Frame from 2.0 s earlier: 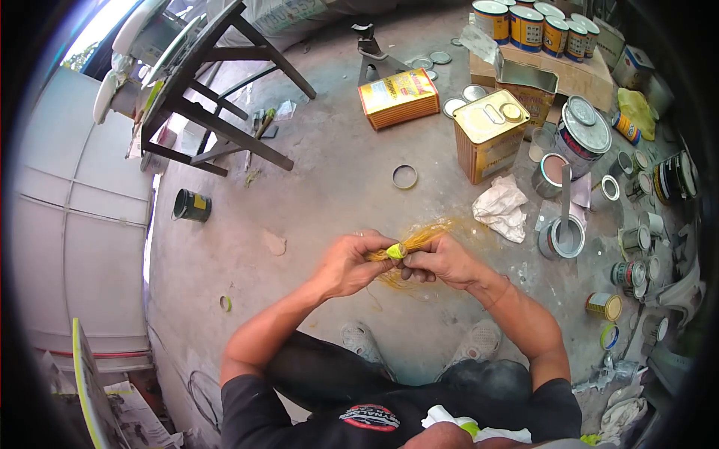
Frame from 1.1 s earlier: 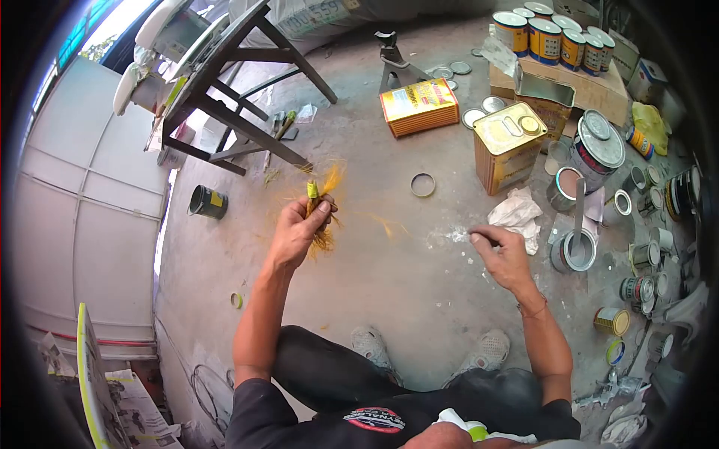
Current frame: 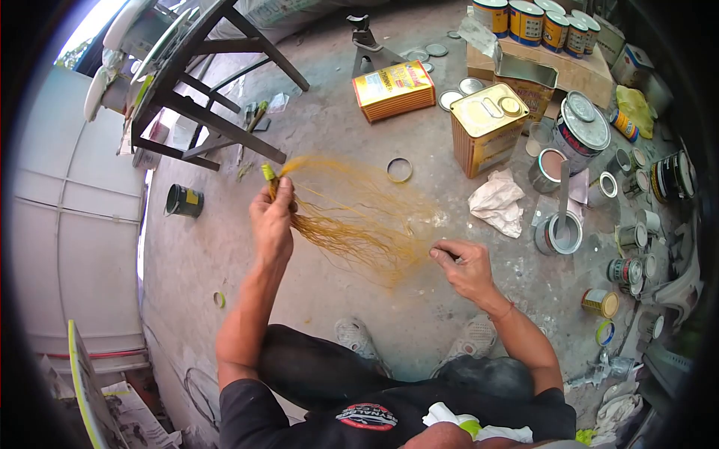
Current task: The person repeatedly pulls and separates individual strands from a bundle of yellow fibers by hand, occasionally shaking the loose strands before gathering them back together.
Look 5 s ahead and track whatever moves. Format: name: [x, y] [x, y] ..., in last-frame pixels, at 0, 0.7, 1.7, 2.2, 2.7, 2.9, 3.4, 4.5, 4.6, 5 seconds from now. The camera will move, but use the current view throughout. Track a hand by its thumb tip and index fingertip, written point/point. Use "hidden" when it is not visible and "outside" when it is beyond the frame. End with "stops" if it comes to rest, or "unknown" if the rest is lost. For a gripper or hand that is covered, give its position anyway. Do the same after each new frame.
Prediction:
yellow fiber bundle with taped end: [279, 185] [377, 234] [396, 243] [234, 184] [343, 205] [377, 228] [385, 241] [376, 236] stops
left hand: [285, 180]/[290, 191] [385, 243]/[388, 237] [400, 254]/[398, 250] [231, 173]/[239, 178] [357, 210]/[358, 210] [391, 239]/[389, 239] [399, 254]/[401, 250] [395, 243]/[394, 244] stops
right hand: [437, 253]/[437, 249] [424, 237]/[417, 227] [414, 257]/[407, 258] [450, 257]/[449, 251] [446, 235]/[443, 229] [411, 250]/[405, 243] [406, 256]/[403, 257] [406, 252]/[407, 243] [407, 250]/[406, 244] [399, 257]/[393, 261]

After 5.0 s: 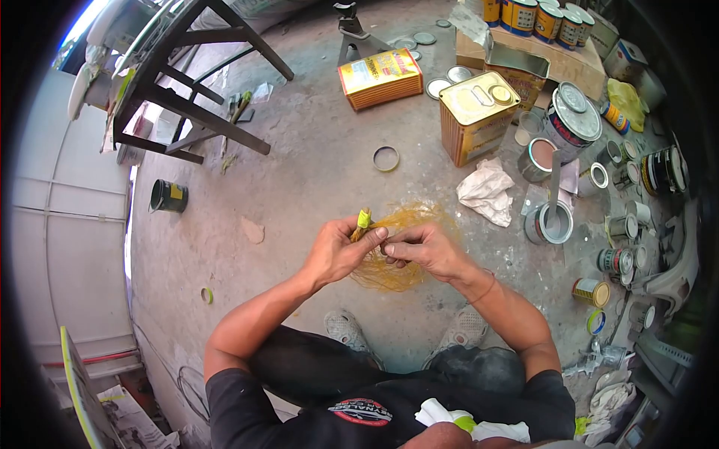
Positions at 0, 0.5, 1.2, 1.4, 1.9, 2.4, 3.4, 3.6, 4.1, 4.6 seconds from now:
yellow fiber bundle with taped end: [363, 227] [216, 183] [374, 235] [387, 242] [337, 202] [279, 183] [385, 245] [208, 174] [343, 246] [373, 263]
left hand: [386, 234]/[382, 238] [210, 165]/[220, 174] [390, 246]/[389, 241] [400, 257]/[399, 252] [348, 199]/[342, 204] [294, 181]/[294, 180] [396, 256]/[395, 249] [223, 168]/[230, 159] [358, 252]/[352, 246] [386, 275]/[387, 271]
right hand: [389, 249]/[382, 253] [447, 237]/[446, 234] [403, 242]/[390, 244] [401, 259]/[387, 258] [420, 240]/[414, 242] [480, 221]/[476, 224] [416, 260]/[408, 259] [463, 261]/[460, 260] [426, 252]/[421, 240] [397, 279]/[396, 274]

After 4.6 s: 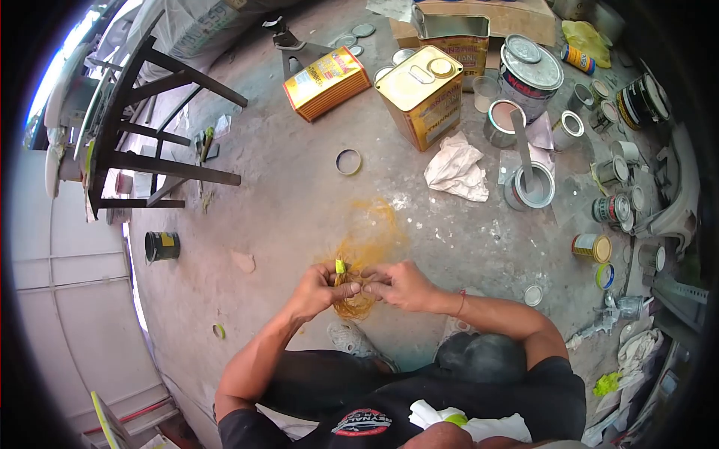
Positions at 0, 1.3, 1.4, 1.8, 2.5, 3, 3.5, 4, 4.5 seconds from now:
yellow fiber bundle with taped end: [342, 275] [343, 262] [344, 261] [209, 226] [320, 253] [331, 258] [239, 226] [268, 235] [323, 254]
left hand: [357, 284]/[359, 279] [354, 272]/[355, 270] [353, 269]/[353, 267] [219, 217]/[223, 222] [334, 255]/[343, 256] [345, 268]/[350, 267] [239, 225]/[250, 225] [281, 236]/[286, 238] [336, 260]/[345, 258]
right hand: [368, 286]/[368, 281] [376, 272]/[371, 265] [374, 266]/[372, 262] [440, 220]/[437, 215] [358, 258]/[354, 251] [369, 267]/[369, 260] [438, 202]/[439, 199] [400, 226]/[399, 221] [355, 268]/[353, 268]

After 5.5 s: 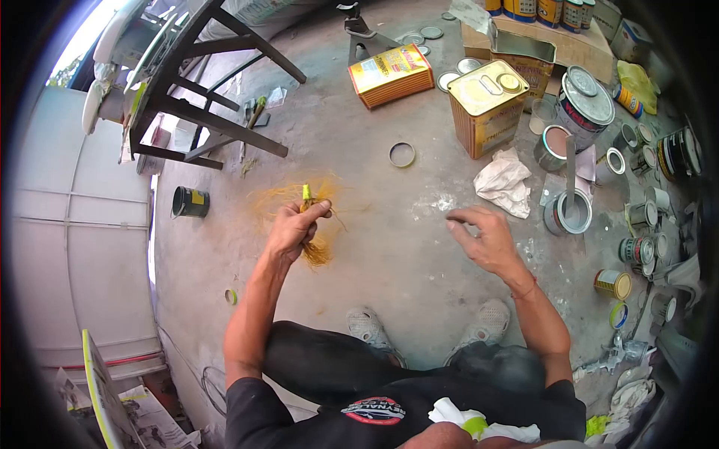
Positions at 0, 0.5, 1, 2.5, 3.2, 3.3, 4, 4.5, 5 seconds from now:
yellow fiber bundle with taped end: [308, 203] [375, 232] [315, 196] [290, 175] [288, 183] [326, 192] [247, 174] [238, 182] [382, 224]
left hand: [328, 204]/[324, 214] [396, 244]/[397, 246] [333, 192]/[335, 211] [292, 166]/[301, 177] [304, 185]/[306, 183] [343, 202]/[345, 193] [257, 163]/[264, 170] [251, 175]/[254, 175] [396, 232]/[397, 226]
right hand: [456, 223]/[454, 218] [403, 250]/[394, 257] [416, 247]/[410, 248] [422, 249]/[418, 254] [446, 214]/[441, 209] [407, 220]/[400, 213] [429, 252]/[427, 243] [489, 254]/[488, 245] [407, 249]/[399, 257]

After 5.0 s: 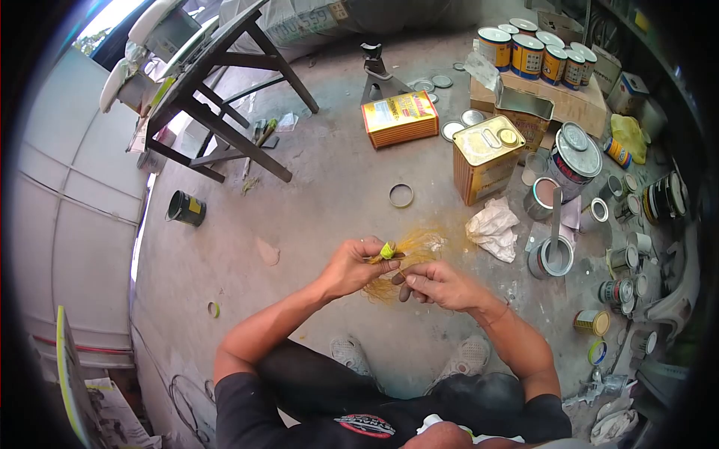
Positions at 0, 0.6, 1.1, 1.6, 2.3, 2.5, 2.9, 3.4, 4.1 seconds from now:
yellow fiber bundle with taped end: [386, 254] [253, 185] [307, 214] [390, 264] [388, 257] [391, 262] [353, 235] [295, 211] [378, 246]
left hand: [399, 261]/[399, 257] [258, 178]/[268, 184] [322, 224]/[322, 222] [393, 272]/[396, 266] [392, 268]/[392, 258] [388, 270]/[388, 269] [357, 241]/[358, 248] [302, 217]/[302, 217] [389, 254]/[392, 261]
right hand: [407, 277]/[397, 284] [440, 278]/[435, 278] [464, 250]/[463, 245] [404, 284]/[399, 290] [412, 261]/[409, 261] [407, 267]/[400, 267] [422, 276]/[420, 282] [488, 250]/[488, 256] [419, 272]/[424, 256]

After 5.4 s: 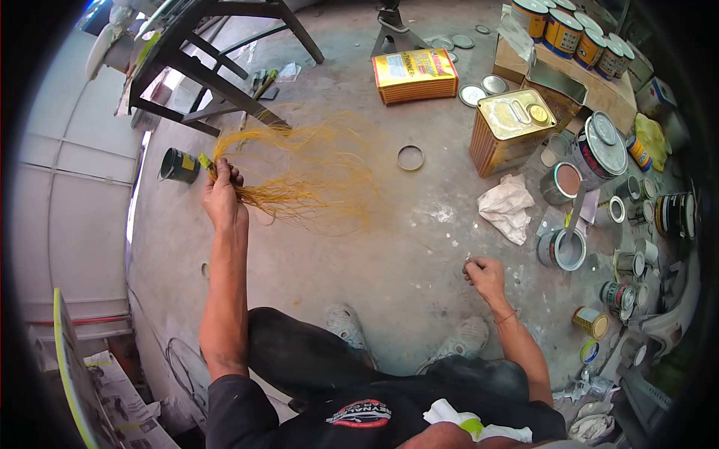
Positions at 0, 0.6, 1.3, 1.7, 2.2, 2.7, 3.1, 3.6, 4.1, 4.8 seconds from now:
yellow fiber bundle with taped end: [218, 169] [376, 214] [377, 209] [224, 171] [372, 204] [396, 233] [395, 232] [272, 160] [267, 162] [393, 242]
left hand: [220, 157]/[226, 160] [389, 229]/[389, 221] [390, 217]/[387, 224] [227, 157]/[233, 158] [388, 215]/[384, 205] [409, 250]/[411, 244] [411, 247]/[410, 245] [296, 153]/[302, 158] [286, 159]/[288, 155] [417, 259]/[410, 256]
right hand: [470, 265]/[465, 266] [423, 242]/[416, 230] [417, 256]/[407, 261] [470, 261]/[471, 260] [440, 235]/[436, 222] [420, 250]/[411, 255] [418, 249]/[412, 253] [459, 250]/[452, 251] [491, 244]/[488, 245] [424, 260]/[419, 255]

